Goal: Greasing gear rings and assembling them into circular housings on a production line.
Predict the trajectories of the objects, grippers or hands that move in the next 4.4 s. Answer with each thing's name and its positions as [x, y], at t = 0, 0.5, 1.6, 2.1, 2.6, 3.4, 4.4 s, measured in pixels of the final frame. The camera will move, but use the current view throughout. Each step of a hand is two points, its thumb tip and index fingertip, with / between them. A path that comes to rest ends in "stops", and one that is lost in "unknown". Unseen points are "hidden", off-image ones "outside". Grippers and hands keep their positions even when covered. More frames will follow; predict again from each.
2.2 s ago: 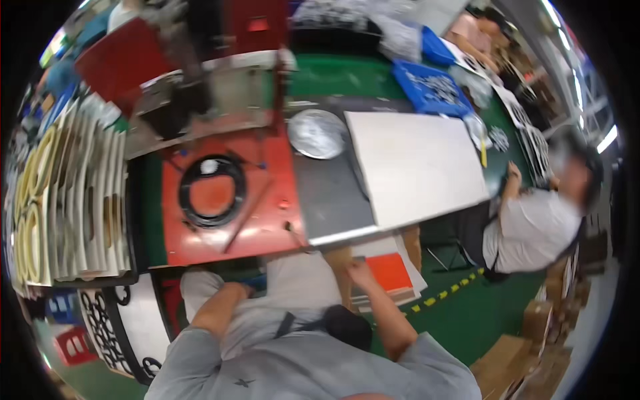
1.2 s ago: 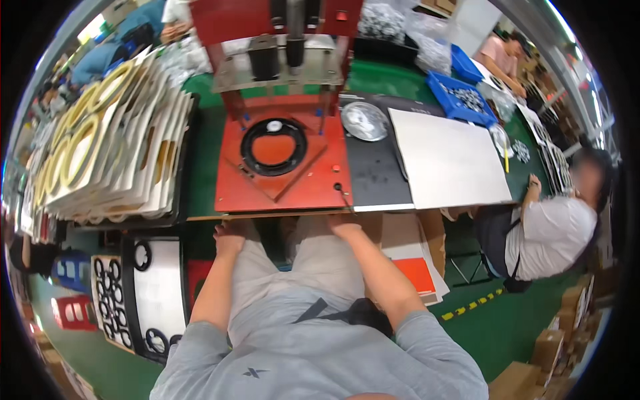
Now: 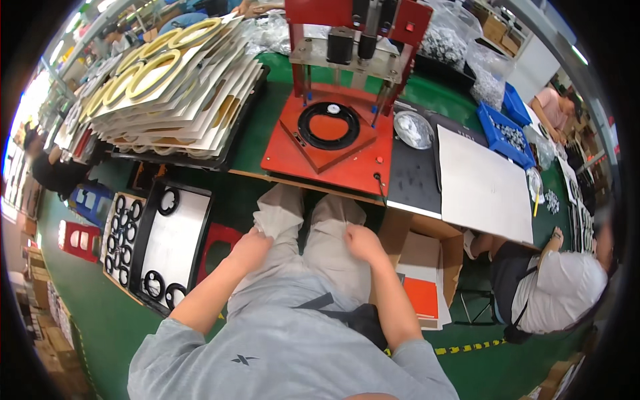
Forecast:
cream gear ring with grey strap: hidden hidden [248, 171] [326, 258] [345, 238] [333, 240] [323, 240]
black grease brush: [437, 168] [437, 168] [437, 168] [437, 168] [437, 168] [437, 168] [443, 139]
left hand: [265, 253]/[263, 248] [131, 49]/[136, 38] [203, 140]/[213, 119] [282, 227]/[306, 253] [312, 220]/[318, 218] [307, 236]/[315, 234] [302, 237]/[309, 238]
right hand: [346, 236]/[350, 238] [321, 253]/[321, 248] [297, 217]/[281, 193] [354, 233]/[345, 258] [377, 222]/[364, 243] [446, 188]/[444, 188] [451, 148]/[452, 146]

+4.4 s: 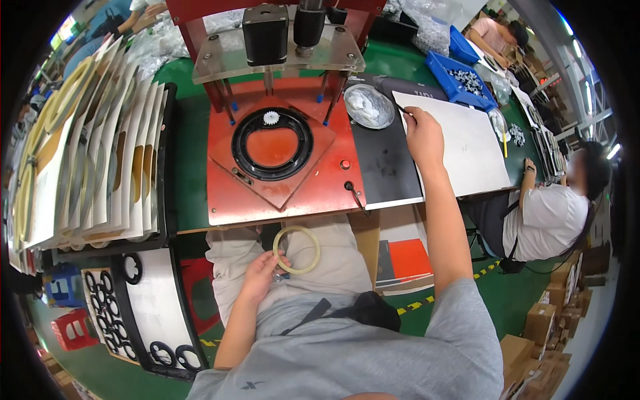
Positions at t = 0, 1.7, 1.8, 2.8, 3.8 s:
cream gear ring with grey strap: [297, 250] [308, 266] [311, 267] [330, 275] [312, 257]
black grease brush: [398, 108] [410, 159] [407, 164] [352, 229] [410, 135]
left hand: [275, 256]/[282, 253] [264, 269]/[265, 247] [266, 269]/[267, 246] [276, 269]/[277, 241] [274, 272]/[278, 255]
right hand: [407, 114]/[408, 111] [430, 173]/[419, 167] [429, 182]/[416, 175] [411, 247]/[395, 224] [420, 156]/[416, 147]

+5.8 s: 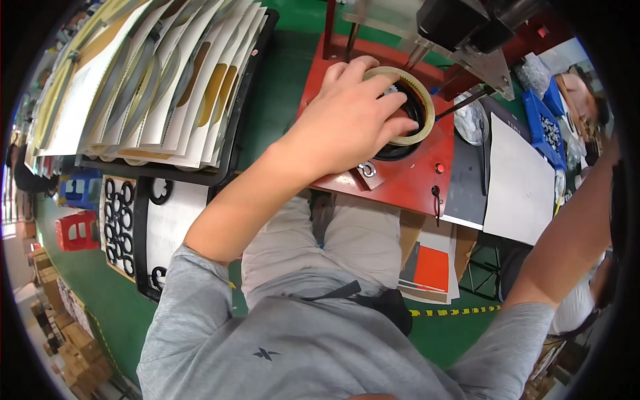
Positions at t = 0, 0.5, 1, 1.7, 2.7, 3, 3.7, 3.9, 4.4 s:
cream gear ring with grey strap: [395, 106] [371, 110] [362, 115] [364, 114] [362, 112] [356, 111] [359, 109] [357, 109] [364, 115]
red press lever handle: hidden hidden [539, 35] [581, 88] hidden hidden hidden hidden hidden
left hand: [405, 126]/[402, 99] [381, 145]/[368, 108] [370, 144]/[359, 109] [271, 140]/[267, 123] [340, 153]/[345, 144] [331, 157]/[334, 148] [323, 159]/[327, 151] [314, 172]/[325, 155] [314, 171]/[327, 146]

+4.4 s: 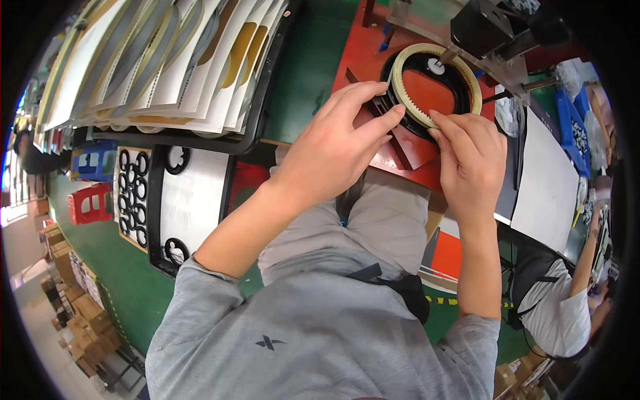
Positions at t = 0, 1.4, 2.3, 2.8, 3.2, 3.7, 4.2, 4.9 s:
cream gear ring with grey strap: [436, 87] [430, 94] [426, 93] [424, 105] [425, 188] [554, 200] [558, 207] [563, 218]
black circular housing with white gear: [428, 97] [428, 97] [426, 95] [427, 109] [423, 188] [556, 201] [559, 208] [563, 219]
black circular housing with white gear: hidden hidden hidden hidden [201, 272] [201, 272] [203, 262] [402, 91]
left hand: [380, 136]/[399, 111] [401, 76]/[409, 63] [400, 78]/[381, 55] [407, 99]/[389, 97] [388, 209]/[388, 179] [295, 180]/[297, 175] [223, 250]/[214, 260] [419, 150]/[424, 95]
right hand: [437, 133]/[438, 117] [444, 114]/[451, 93] unknown

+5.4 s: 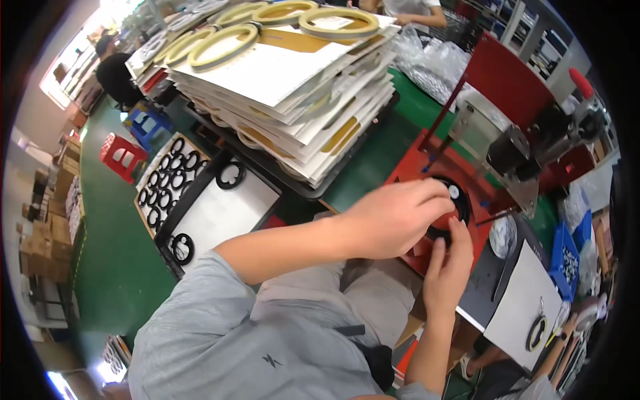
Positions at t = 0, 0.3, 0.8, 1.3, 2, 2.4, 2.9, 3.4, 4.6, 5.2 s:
cream gear ring with grey strap: [223, 47] [223, 47] [214, 61] [286, 255] [387, 281] [407, 279] [426, 280] [438, 274] [418, 269] [423, 280]
black grease brush: [503, 275] [503, 275] [503, 275] [503, 275] [503, 275] [503, 275] [503, 275] [503, 275] [511, 245] [515, 266]
left hand: [431, 220]/[447, 207] [277, 17]/[272, 7] [226, 64]/[208, 69] [299, 236]/[291, 253] [364, 254]/[376, 253] [374, 245]/[386, 247] [383, 260]/[397, 247] [399, 263]/[411, 250] [384, 256]/[397, 241] [389, 251]/[409, 237]
right hand: [437, 243]/[449, 222] [400, 268]/[413, 242] [363, 280]/[363, 270] [312, 303]/[308, 292] [419, 285]/[398, 304] [447, 285]/[422, 297] [476, 290]/[444, 282] [477, 297]/[444, 296] [514, 257]/[514, 257] [517, 286]/[512, 283]

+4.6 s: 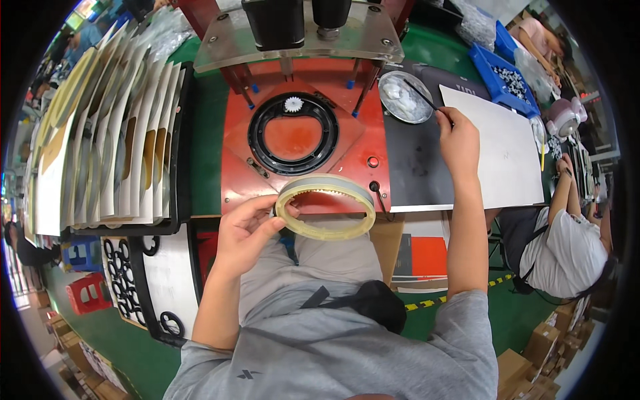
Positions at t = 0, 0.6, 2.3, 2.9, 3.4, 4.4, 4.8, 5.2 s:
cream gear ring with grey strap: [325, 208] [320, 230] [333, 263] [307, 235] [299, 169] [290, 116] [298, 113] [299, 112]
black grease brush: [428, 102] [447, 122] [406, 286] [440, 123] [427, 144] stops
left hand: [280, 222]/[283, 197] [264, 227]/[268, 199] [301, 270]/[317, 266] [249, 241]/[251, 216] [257, 177]/[251, 159] [262, 149]/[256, 141] [322, 139]/[302, 108] [322, 142]/[303, 116]
right hand: [440, 112]/[441, 112] [464, 143]/[457, 141] [467, 281]/[449, 262] [447, 144]/[448, 134] [347, 192]/[352, 174] [376, 52]/[372, 33] [446, 13]/outside [429, 26]/[414, 6]

